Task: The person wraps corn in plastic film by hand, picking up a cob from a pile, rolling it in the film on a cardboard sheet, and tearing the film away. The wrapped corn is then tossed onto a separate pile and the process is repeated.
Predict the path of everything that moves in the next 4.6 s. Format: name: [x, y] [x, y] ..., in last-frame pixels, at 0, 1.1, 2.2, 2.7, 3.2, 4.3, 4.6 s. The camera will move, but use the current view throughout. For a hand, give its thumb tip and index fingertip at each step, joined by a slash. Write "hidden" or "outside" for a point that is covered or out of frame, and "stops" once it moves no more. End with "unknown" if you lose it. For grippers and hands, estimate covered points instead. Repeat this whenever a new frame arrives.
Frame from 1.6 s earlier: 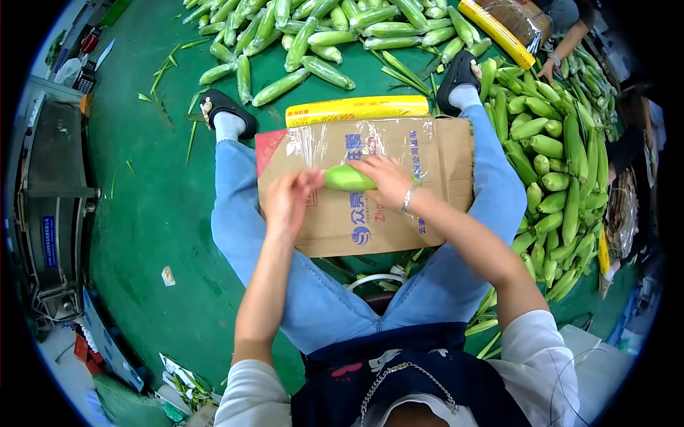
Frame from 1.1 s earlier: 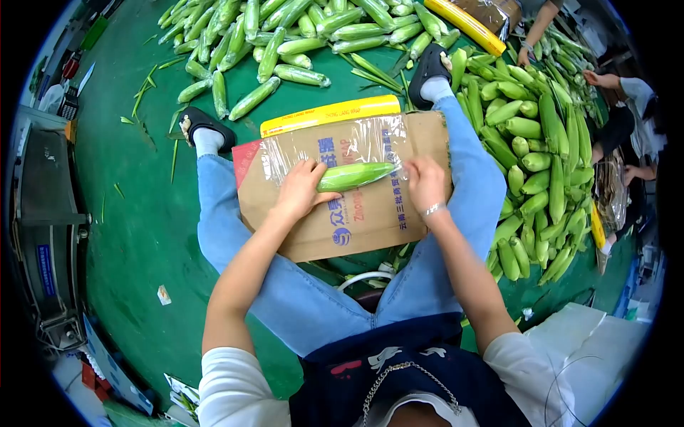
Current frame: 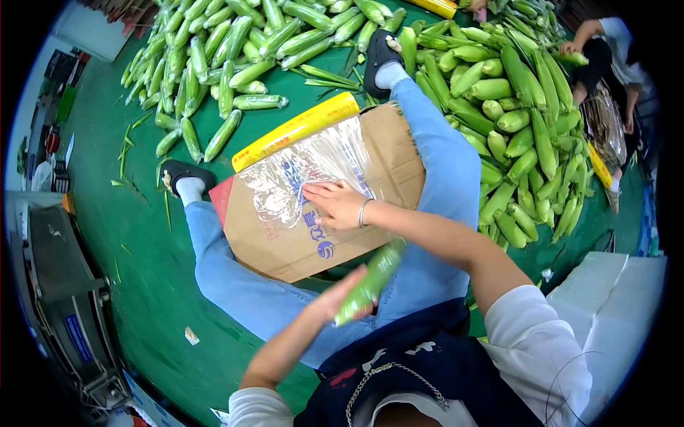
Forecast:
green corn cob: [370, 283] [236, 70] hidden hidden hidden hidden hidden
green corn cob: hidden [510, 229] [306, 191] [328, 213] [314, 181] [377, 206] [235, 84]
left hand: [361, 267]/[375, 295] [230, 62]/[234, 66] [287, 192]/[282, 185] [320, 237]/[304, 212] [307, 193]/[287, 170] [400, 227]/[385, 206] [231, 74]/[236, 77]
right hand: [319, 220]/[308, 194] [513, 222]/[502, 232] [320, 198]/[299, 171] [361, 187]/[363, 177] [288, 166]/[291, 164] [392, 243]/[381, 236] [488, 256]/[478, 260]

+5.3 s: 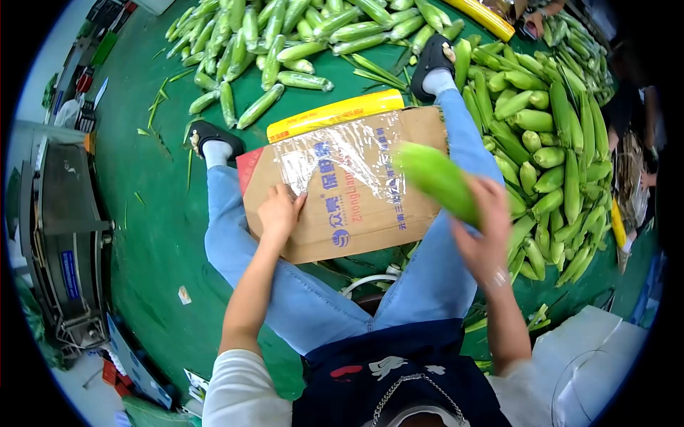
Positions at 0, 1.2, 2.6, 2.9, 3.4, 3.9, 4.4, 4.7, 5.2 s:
green corn cob: [440, 184] [343, 226] [389, 247] [347, 92] hidden hidden hidden hidden hidden
green corn cob: hidden hidden hidden hidden [522, 229] [326, 155] [340, 162] [347, 177] [342, 176]
left hand: [302, 196]/[283, 193] [335, 243]/[330, 213] [413, 246]/[416, 212] [348, 67]/[353, 77] [265, 129]/[261, 131] [285, 202]/[284, 211] [331, 170]/[320, 151] [340, 199]/[327, 171] [338, 193]/[324, 166]
right hand: [457, 218]/[467, 184] [377, 211]/[381, 200] [421, 236]/[409, 239] [507, 218]/[511, 203] [531, 240]/[538, 221] [335, 169]/[331, 143] [365, 195]/[367, 171] [403, 154]/[404, 151] [341, 157]/[345, 154]

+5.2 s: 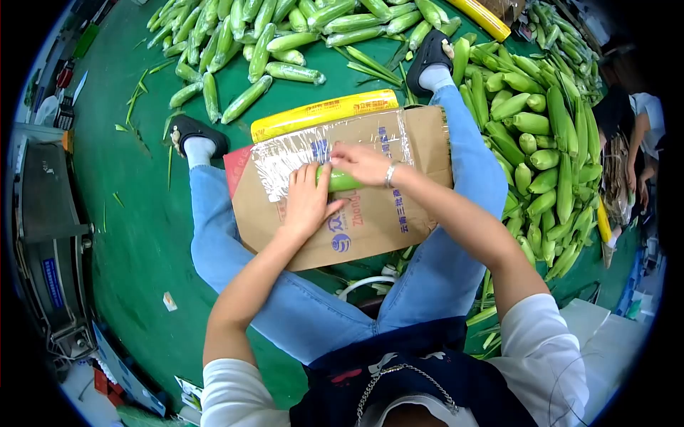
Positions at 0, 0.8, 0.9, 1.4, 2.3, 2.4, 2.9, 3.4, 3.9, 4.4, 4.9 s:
green corn cob: [344, 178] [382, 307] [397, 285] [419, 192] hidden hidden hidden hidden hidden hidden hidden
green corn cob: hidden hidden hidden hidden [526, 239] [531, 236] [327, 179] [347, 164] [349, 213] [374, 214] [385, 335]
left hand: [340, 196]/[326, 167] [378, 312]/[371, 317] [395, 299]/[387, 297] [450, 192]/[429, 158] [287, 212]/[265, 208] [301, 220]/[276, 215] [264, 215]/[266, 225] [332, 187]/[313, 153] [335, 223]/[318, 193] [363, 221]/[357, 222] [376, 346]/[365, 339]
right hand: [343, 158]/[346, 154] [394, 253]/[388, 237] [431, 253]/[422, 250] [450, 211]/[431, 198] [520, 259]/[523, 256] [517, 259]/[532, 250] [362, 178]/[335, 158] [397, 187]/[397, 169] [371, 193]/[379, 169] [335, 191]/[329, 169] [396, 274]/[388, 265]

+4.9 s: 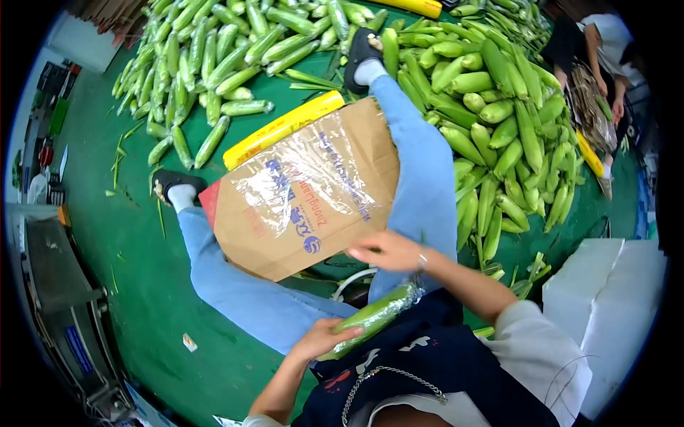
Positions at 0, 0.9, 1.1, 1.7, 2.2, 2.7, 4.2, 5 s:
green corn cob: [369, 319] [223, 85] hidden hidden hidden hidden hidden hidden
green corn cob: hidden [470, 202] [447, 194] [314, 150] [291, 195] [314, 200] [423, 288] hidden
left hand: [359, 330]/[353, 327] [210, 76]/[217, 75] [218, 75]/[219, 74] [275, 224]/[266, 227] [271, 198]/[264, 190] [308, 230]/[287, 206] [405, 299]/[404, 282] [198, 86]/[207, 85]
right hand: [356, 257]/[350, 252] [448, 215]/[456, 211] [441, 223]/[448, 225] [349, 178]/[346, 140] [315, 197]/[294, 176] [361, 165]/[355, 159] [453, 258]/[446, 263] [451, 210]/[449, 207]

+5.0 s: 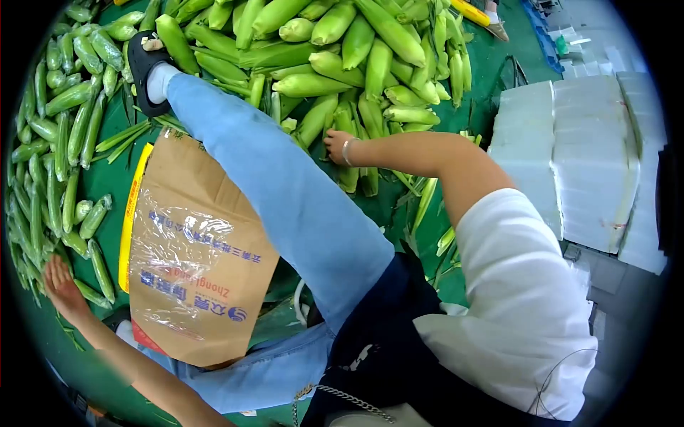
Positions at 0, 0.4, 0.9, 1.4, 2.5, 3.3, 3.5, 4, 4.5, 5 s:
green corn cob: hidden [347, 129] [242, 219] [158, 309] [163, 295] [175, 288] [235, 323] [183, 292] [338, 354] [363, 283]
left hand: [48, 280]/[51, 263] [267, 306]/[255, 297] [353, 314]/[319, 324] [192, 328]/[196, 333] [194, 340]/[198, 339] [194, 309]/[161, 302] [247, 338]/[217, 327] [196, 308]/[165, 308] [324, 351]/[345, 350] [361, 332]/[331, 314]
right hand: [341, 160]/[337, 157] [372, 140]/[365, 122] [288, 141]/[276, 115] [180, 296]/[147, 292] [185, 288]/[153, 287] [194, 236]/[189, 232] [230, 287]/[221, 279] [157, 301]/[153, 287] [229, 332]/[207, 317] [388, 177]/[379, 198]

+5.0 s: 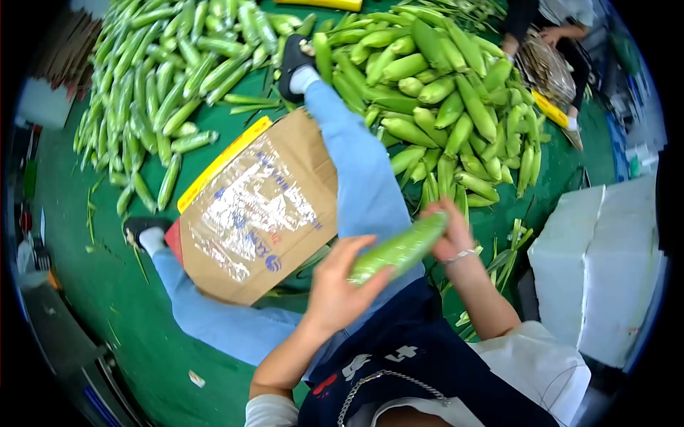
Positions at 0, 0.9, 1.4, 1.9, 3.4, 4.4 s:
green corn cob: hidden [398, 127] [224, 219] [228, 228] [244, 226] [303, 275]
left hand: [383, 269]/[370, 241] [134, 133]/[135, 131] [243, 273]/[236, 280] [239, 271]/[234, 283] [245, 242]/[222, 225] [306, 286]/[277, 256]
right hand: [441, 193]/[430, 205] [406, 136]/[406, 115] [240, 225]/[209, 211] [241, 236]/[212, 224] [235, 206]/[239, 194] [317, 233]/[308, 238]

